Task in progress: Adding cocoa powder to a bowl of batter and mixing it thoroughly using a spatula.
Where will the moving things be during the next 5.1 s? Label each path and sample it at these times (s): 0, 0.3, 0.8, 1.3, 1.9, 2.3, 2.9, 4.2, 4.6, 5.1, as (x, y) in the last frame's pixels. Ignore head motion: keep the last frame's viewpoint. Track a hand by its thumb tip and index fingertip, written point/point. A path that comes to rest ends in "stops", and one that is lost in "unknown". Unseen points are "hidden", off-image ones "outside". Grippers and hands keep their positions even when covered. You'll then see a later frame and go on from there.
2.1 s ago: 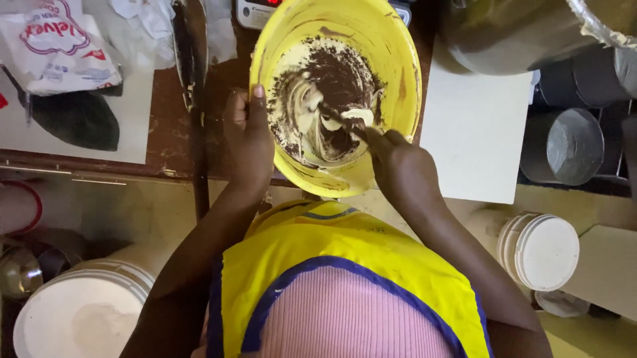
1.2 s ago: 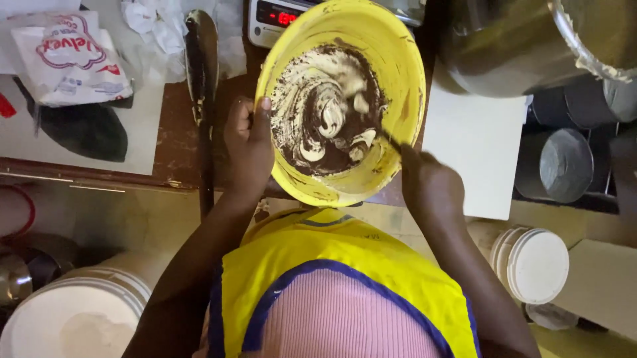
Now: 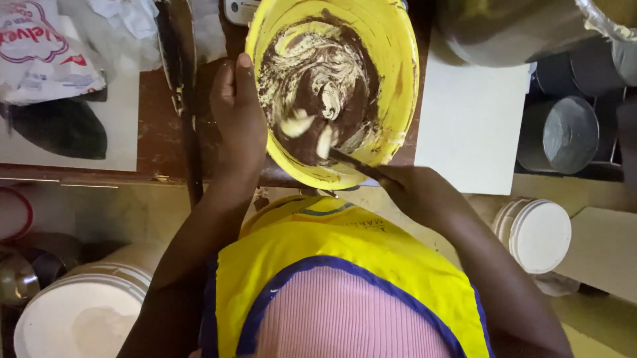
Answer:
yellow plastic mixing bowl: (332, 87) (339, 87) (333, 85) (318, 74) (326, 75) (325, 75) (334, 74) (326, 75) (332, 81) (329, 75)
small spatula with thin dark handle: (350, 161) (371, 85) (353, 155) (392, 97) (377, 60) (332, 155) (327, 113) (388, 95) (360, 97) (364, 106)
left hand: (244, 59)/(252, 86) (257, 62)/(253, 93) (243, 63)/(245, 93) (232, 51)/(233, 80) (243, 65)/(242, 95) (246, 70)/(249, 99) (250, 66)/(257, 92) (252, 64)/(246, 97) (259, 67)/(258, 98) (246, 75)/(253, 103)
right hand: (388, 177)/(374, 165) (421, 119)/(399, 92) (390, 173)/(372, 154) (450, 128)/(422, 104) (425, 106)/(409, 86) (368, 177)/(355, 160) (386, 139)/(370, 121) (438, 132)/(425, 119) (401, 134)/(384, 115) (392, 144)/(380, 127)

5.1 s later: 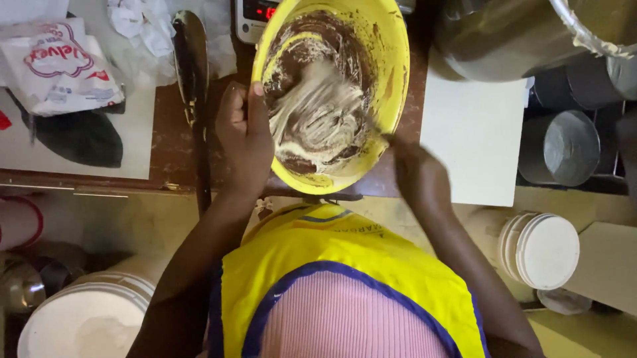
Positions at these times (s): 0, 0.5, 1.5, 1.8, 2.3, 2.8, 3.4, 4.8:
yellow plastic mixing bowl: (331, 89) (334, 88) (338, 96) (345, 97) (336, 89) (335, 92) (339, 86) (346, 86)
small spatula with thin dark handle: (364, 119) (368, 123) (381, 89) (345, 118) (358, 141) (342, 173) (373, 139) (373, 137)
left hand: (255, 90)/(261, 115) (256, 92)/(261, 115) (266, 99)/(267, 121) (279, 85)/(277, 109) (264, 73)/(264, 101) (266, 77)/(262, 108) (266, 84)/(273, 110) (276, 77)/(281, 104)
right hand: (392, 155)/(380, 139) (383, 153)/(374, 134) (408, 131)/(404, 121) (391, 129)/(372, 119) (400, 161)/(388, 145) (385, 196)/(376, 184) (403, 159)/(403, 155) (405, 162)/(397, 153)

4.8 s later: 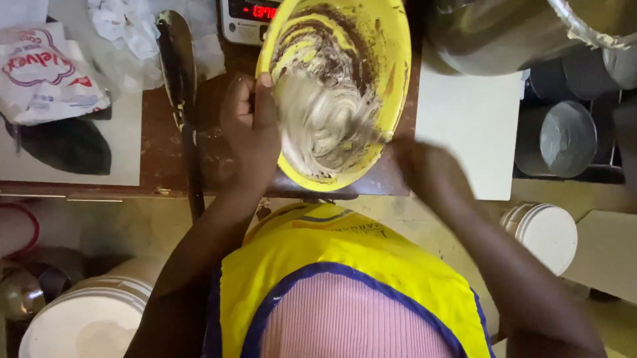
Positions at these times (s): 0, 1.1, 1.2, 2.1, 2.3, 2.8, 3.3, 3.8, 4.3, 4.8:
yellow plastic mixing bowl: (335, 86) (340, 87) (339, 88) (352, 106) (361, 102) (356, 108) (352, 97) (358, 95) (362, 97) (355, 104)
small spatula with thin dark handle: (366, 135) (369, 140) (330, 161) (374, 136) (359, 98) (408, 101) (402, 83) (402, 103) (398, 124) (401, 150)
left hand: (262, 79)/(268, 106) (269, 97)/(272, 121) (267, 99)/(271, 121) (270, 107)/(272, 110) (282, 115)/(286, 122) (281, 131)/(284, 155) (282, 119)/(291, 140) (292, 117)/(300, 141) (298, 119)/(305, 140) (281, 126)/(291, 147)
right hand: (399, 160)/(391, 151) (388, 163)/(384, 155) (365, 183)/(358, 172) (388, 146)/(381, 137) (386, 123)/(376, 111) (448, 119)/(445, 116) (439, 117)/(441, 117) (428, 133)/(432, 126) (423, 134)/(426, 132) (429, 166)/(431, 168)

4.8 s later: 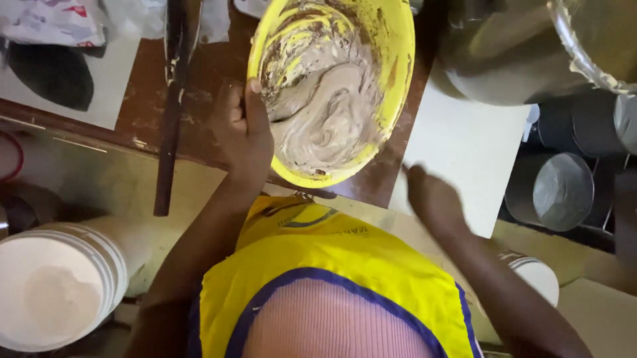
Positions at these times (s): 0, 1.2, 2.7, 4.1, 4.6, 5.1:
yellow plastic mixing bowl: (332, 82) (337, 82) (323, 84) (327, 85) (338, 91) (344, 99)
small spatula with thin dark handle: (384, 153) (372, 128) (396, 107) (383, 122) (369, 78) (338, 125)
left hand: (251, 85)/(259, 112) (265, 99)/(272, 123) (247, 98)/(255, 123) (256, 102)/(260, 126) (265, 99)/(261, 119) (269, 70)/(257, 96)
right hand: (408, 175)/(410, 179) (391, 151)/(394, 144) (425, 152)/(419, 133) (404, 146)/(394, 127) (388, 118)/(386, 101) (387, 140)/(376, 126)

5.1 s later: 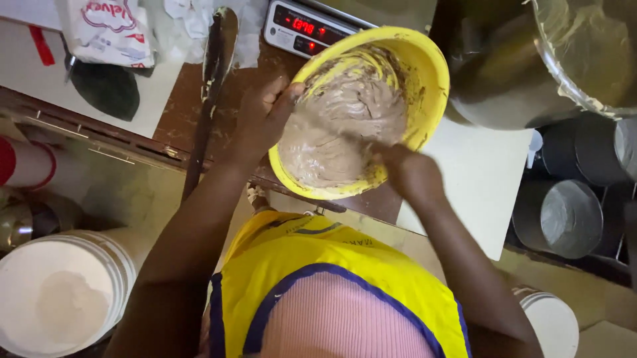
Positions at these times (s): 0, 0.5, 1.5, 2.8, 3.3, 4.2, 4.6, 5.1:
small spatula with thin dark handle: (352, 139) (370, 140) (385, 131) (398, 145) (388, 179) (406, 127) (392, 149) (399, 133)
left hand: (297, 86)/(284, 108) (317, 68)/(297, 92) (307, 81)/(301, 107) (305, 98)/(298, 121) (296, 99)/(296, 121) (299, 95)/(295, 119) (305, 97)/(306, 117) (296, 93)/(298, 114)
right hand: (397, 154)/(387, 141) (412, 147)/(371, 130) (404, 164)/(392, 149) (422, 179)/(411, 165) (408, 194)/(400, 187) (434, 160)/(424, 146) (416, 175)/(406, 163) (421, 172)/(413, 162)

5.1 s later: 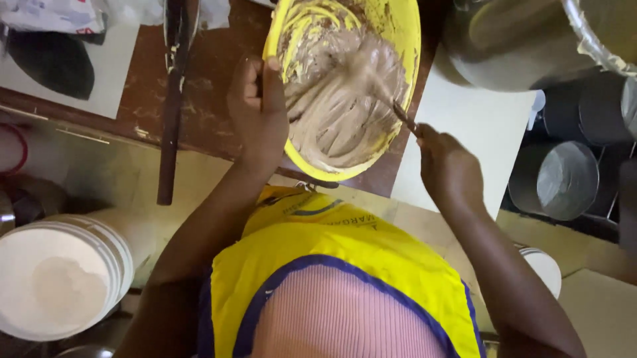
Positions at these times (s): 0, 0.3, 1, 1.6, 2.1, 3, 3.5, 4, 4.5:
yellow plastic mixing bowl: (344, 76) (344, 74) (347, 73) (350, 74) (361, 81) (339, 77) (349, 78) (350, 77) (365, 92)
small spatula with thin dark handle: (394, 105) (381, 141) (356, 164) (382, 134) (399, 101) (373, 161) (382, 150) (373, 138) (394, 80)
left hand: (272, 64)/(277, 89) (274, 66)/(279, 92) (269, 68)/(276, 94) (273, 70)/(278, 98) (292, 65)/(282, 92) (273, 53)/(268, 80) (280, 68)/(279, 90) (288, 72)/(289, 94) (306, 84)/(294, 106)
right hand: (417, 150)/(409, 138) (399, 161)/(394, 152) (393, 185)/(385, 175) (407, 159)/(401, 148) (435, 131)/(431, 111) (407, 179)/(392, 169) (404, 170)/(398, 168) (396, 161)/(385, 149) (418, 119)/(415, 104)

